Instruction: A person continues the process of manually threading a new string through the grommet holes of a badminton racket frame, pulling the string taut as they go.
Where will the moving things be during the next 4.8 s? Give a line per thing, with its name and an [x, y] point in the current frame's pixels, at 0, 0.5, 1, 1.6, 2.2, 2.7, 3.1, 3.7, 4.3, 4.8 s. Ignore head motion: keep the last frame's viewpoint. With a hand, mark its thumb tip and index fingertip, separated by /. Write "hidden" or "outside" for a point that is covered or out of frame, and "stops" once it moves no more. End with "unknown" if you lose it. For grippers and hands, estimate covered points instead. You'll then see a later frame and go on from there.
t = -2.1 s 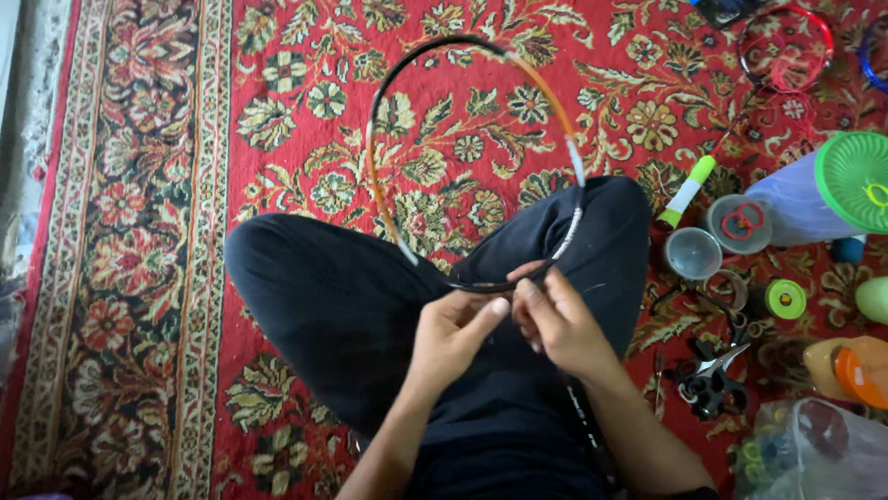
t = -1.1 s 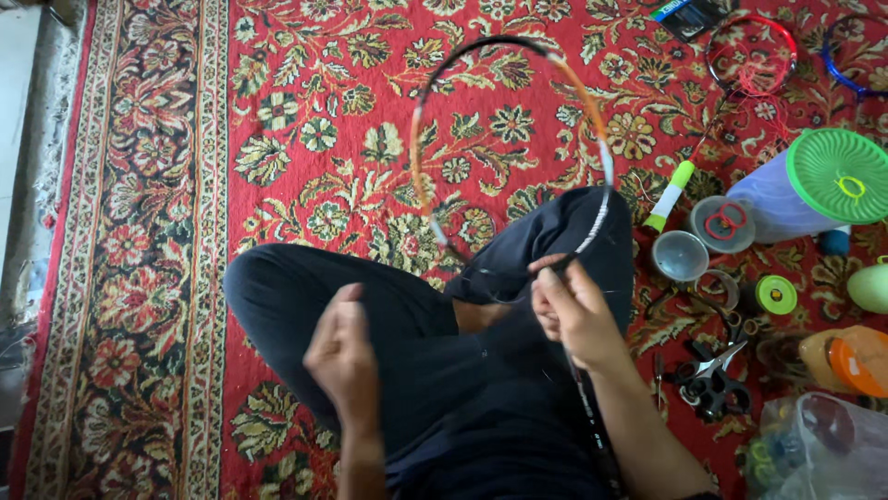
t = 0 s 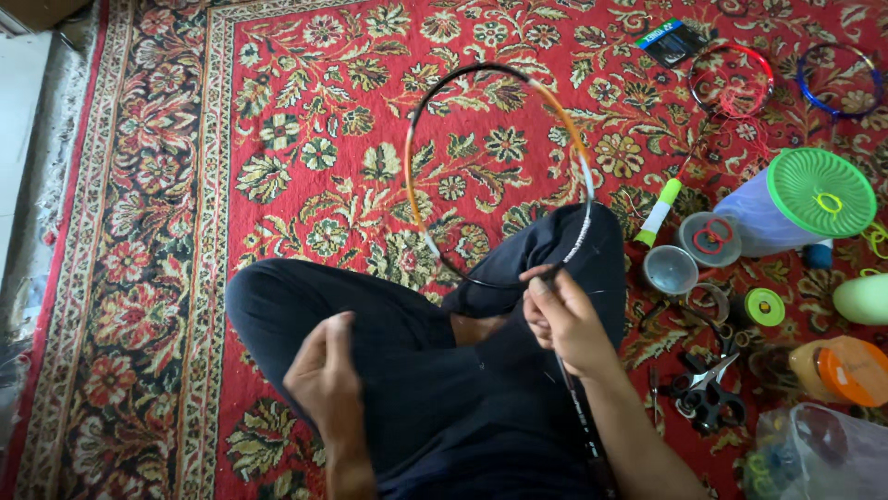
black and orange badminton racket: [499, 181] [488, 185] [451, 206] [445, 213] [447, 210] [440, 215] [472, 201] [488, 192] [524, 176] [494, 182]
thin dark racket string: hidden hidden hidden [484, 321] [486, 323] [482, 327] [379, 312] [400, 326] [340, 308] [415, 313]
left hand: [338, 320]/[347, 312] [395, 318]/[405, 308] [453, 320]/[464, 327] [474, 324]/[481, 332] [473, 325]/[483, 331] [480, 328]/[494, 352] [352, 332]/[345, 315] [341, 332]/[337, 310] [280, 321]/[280, 309] [432, 309]/[431, 305]
right hand: [533, 283]/[523, 284] [525, 289]/[517, 286] [499, 301]/[489, 300] [496, 309]/[483, 307] [498, 309]/[486, 309] [492, 311]/[479, 312] [512, 295]/[501, 300] [526, 290]/[514, 294] [553, 278]/[537, 281] [534, 284]/[518, 281]

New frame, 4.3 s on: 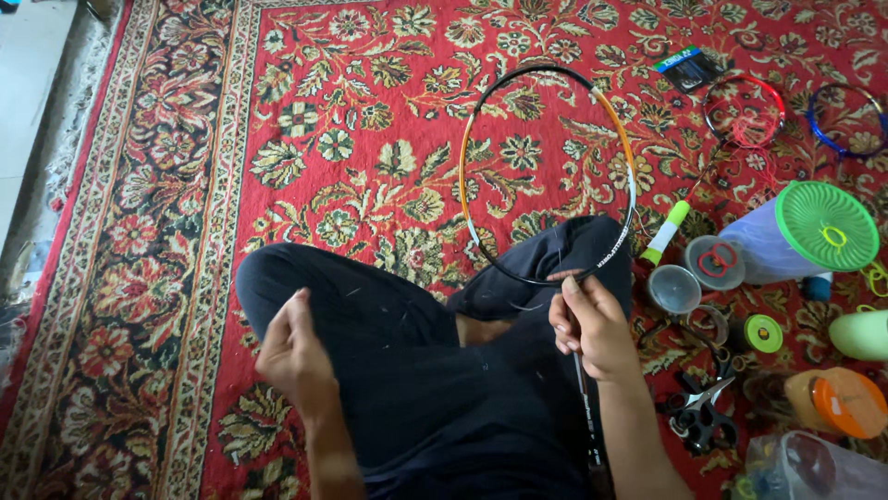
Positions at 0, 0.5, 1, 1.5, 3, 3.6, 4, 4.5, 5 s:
black and orange badminton racket: [548, 181] [517, 184] [473, 201] [488, 191] [488, 194] [513, 183] [547, 175] [519, 186] [499, 193]
thin dark racket string: [355, 293] [430, 304] [504, 316] hidden [517, 321] [481, 324] [438, 282] [442, 308] [475, 311]
left hand: [296, 299]/[296, 288] [447, 302]/[447, 298] [502, 322]/[503, 320] [464, 314]/[465, 293] [516, 324]/[514, 304] [475, 322]/[482, 298] [338, 284]/[346, 272] [383, 289]/[390, 284] [465, 315]/[467, 313]
right hand: [567, 283]/[550, 285] [548, 288]/[531, 283] [516, 303]/[499, 299] [525, 298]/[515, 303] [524, 301]/[510, 301] [541, 295]/[527, 295] [565, 283]/[550, 285] [545, 291]/[532, 295] [533, 297]/[520, 296]

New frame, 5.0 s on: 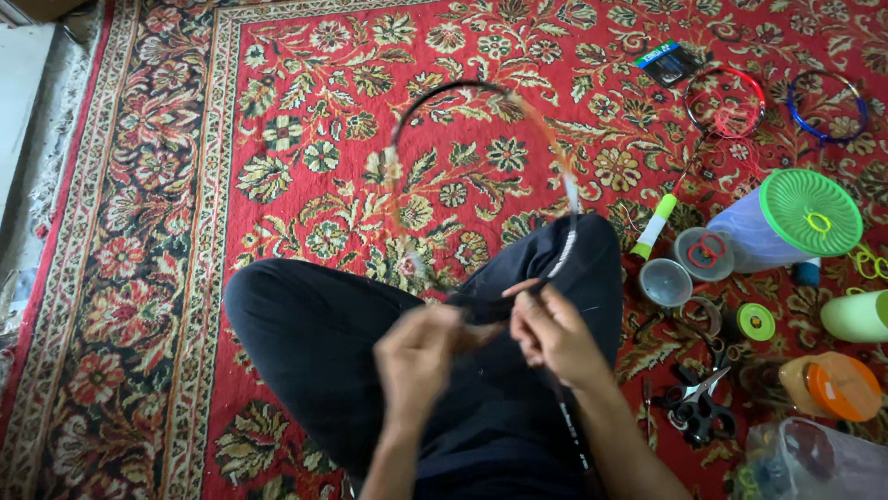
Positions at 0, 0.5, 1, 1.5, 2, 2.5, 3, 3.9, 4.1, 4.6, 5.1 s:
black and orange badminton racket: [481, 197] [467, 203] [469, 200] [515, 179] [525, 181] [529, 180] [513, 185] [490, 192] [492, 192] [462, 202] [539, 177]
thin dark racket string: [463, 316] [498, 316] [467, 311] [437, 307] [407, 303] [407, 306] hidden hidden hidden [496, 316] hidden
left hand: [453, 320]/[455, 318] [493, 322]/[500, 324] [470, 318]/[473, 300] [410, 305]/[431, 341] [338, 301]/[338, 291] [335, 303]/[338, 293] [409, 306]/[412, 304] [458, 311]/[453, 294] [455, 309]/[458, 314] [493, 318]/[496, 321] [366, 296]/[365, 289]
right hand: [521, 299]/[508, 298] [512, 305]/[498, 304] [513, 303]/[501, 304] [543, 288]/[529, 288] [548, 286]/[535, 287] [552, 283]/[539, 285] [542, 287]/[531, 289] [524, 295]/[511, 294] [527, 297]/[515, 297] [508, 303]/[493, 304] [565, 284]/[546, 278]

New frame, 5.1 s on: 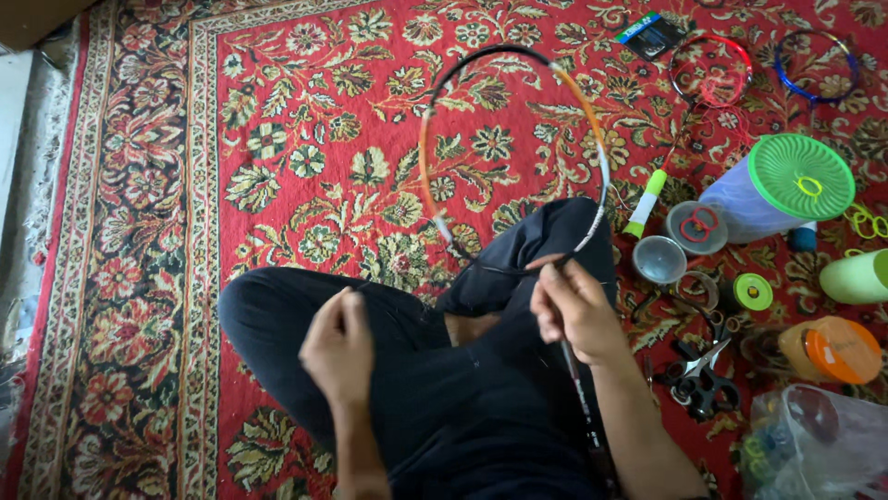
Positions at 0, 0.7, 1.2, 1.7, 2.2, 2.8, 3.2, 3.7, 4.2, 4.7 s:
black and orange badminton racket: [513, 164] [465, 188] [516, 169] [480, 183] [467, 190] [443, 193] [445, 193] [444, 194] [443, 209] [440, 265]
thin dark racket string: hidden hidden [503, 336] [470, 335] [378, 295] [474, 315] [476, 311] [474, 310] [476, 309] [423, 259]
left hand: [350, 298]/[349, 291] [366, 298]/[376, 287] [492, 345]/[472, 386] [448, 341]/[428, 367] [328, 313]/[332, 299] [469, 325]/[476, 317] [471, 320]/[474, 310] [472, 315]/[474, 306] [476, 311]/[471, 305] [364, 231]/[366, 231]
right hand: [548, 269]/[529, 266] [506, 290]/[505, 298] [540, 254]/[523, 277] [515, 265]/[522, 287] [494, 292]/[511, 304] [483, 306]/[498, 317] [487, 307]/[501, 318] [486, 309]/[482, 308] [493, 319]/[484, 318] [489, 357]/[490, 355]

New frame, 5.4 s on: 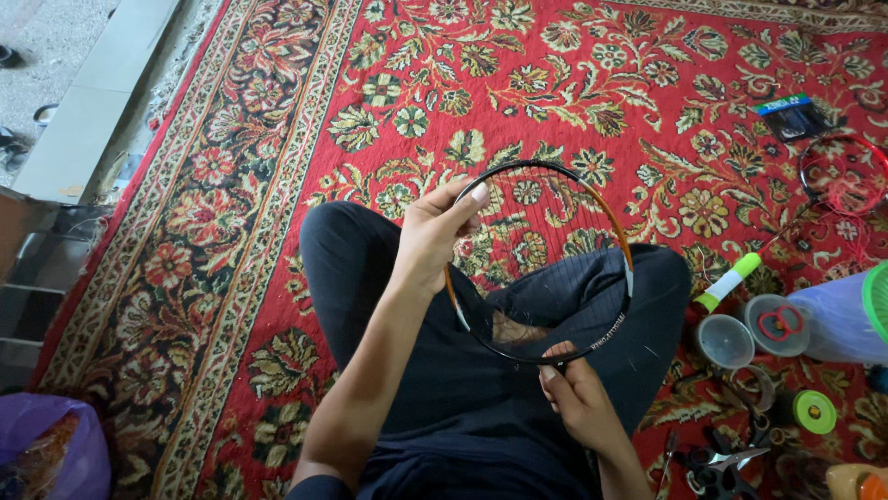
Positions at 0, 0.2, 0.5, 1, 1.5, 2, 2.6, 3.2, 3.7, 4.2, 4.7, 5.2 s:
black and orange badminton racket: [538, 264] [538, 262] [552, 260] [543, 263] [542, 263] [541, 261] [562, 226] [560, 226] [559, 225] [557, 225] [555, 226] [647, 209]
thin dark racket string: [534, 250] [534, 249] [546, 250] [537, 252] [538, 252] [537, 250] [564, 219] [562, 219] [561, 218] [558, 218] [557, 219] [557, 273]
left hand: [483, 191]/[486, 190] [462, 176]/[468, 162] [427, 165]/[434, 148] [471, 175]/[471, 166] [473, 178]/[471, 168] [474, 184]/[488, 171] [540, 313]/[506, 255] [540, 319]/[510, 263] [539, 319]/[510, 266] [539, 317]/[510, 269] [545, 337]/[541, 322] [358, 278]/[358, 296]
right hand: [545, 369]/[540, 374] [545, 364]/[547, 373] [553, 362]/[554, 373] [548, 366]/[548, 375] [548, 365]/[547, 376] [548, 364]/[546, 369] [561, 345]/[553, 345] [559, 345]/[552, 345] [559, 346]/[551, 346] [556, 344]/[547, 344] [556, 343]/[549, 343] [612, 324]/[614, 319]

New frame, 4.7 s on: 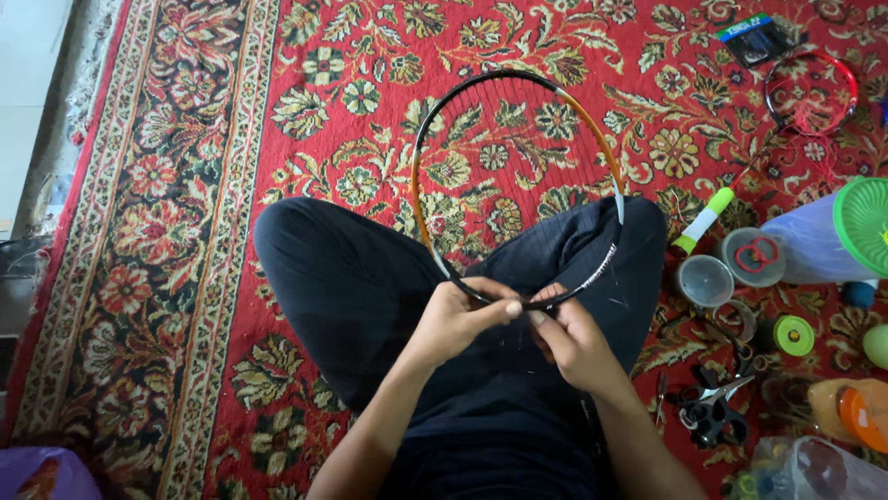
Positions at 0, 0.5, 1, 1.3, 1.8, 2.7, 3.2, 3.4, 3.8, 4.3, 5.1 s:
black and orange badminton racket: [518, 193] [611, 161] [553, 169] [552, 168] [535, 185] [514, 237] [515, 236] [516, 236] [514, 235] [573, 209] [628, 193]
thin dark racket string: [518, 186] [526, 244] [533, 300] [534, 300] [532, 306] [503, 229] [505, 228] [505, 228] [504, 227] [565, 204] hidden
left hand: [521, 312]/[516, 297] [316, 281]/[319, 300] [519, 300]/[521, 296] [522, 300]/[523, 296] [528, 305]/[525, 291] [440, 189]/[445, 190] [441, 188]/[445, 188] [440, 188]/[445, 186] [436, 183]/[438, 165] [268, 196]/[277, 191] [301, 193]/[297, 181]
right hand: [534, 315]/[527, 315] [589, 285]/[590, 280] [556, 299]/[555, 296] [555, 298]/[551, 297] [545, 309]/[538, 305] [534, 339]/[536, 350] [533, 341]/[533, 348] [534, 341]/[533, 346] [533, 339]/[531, 342] [571, 314]/[578, 319] [604, 306]/[602, 303]

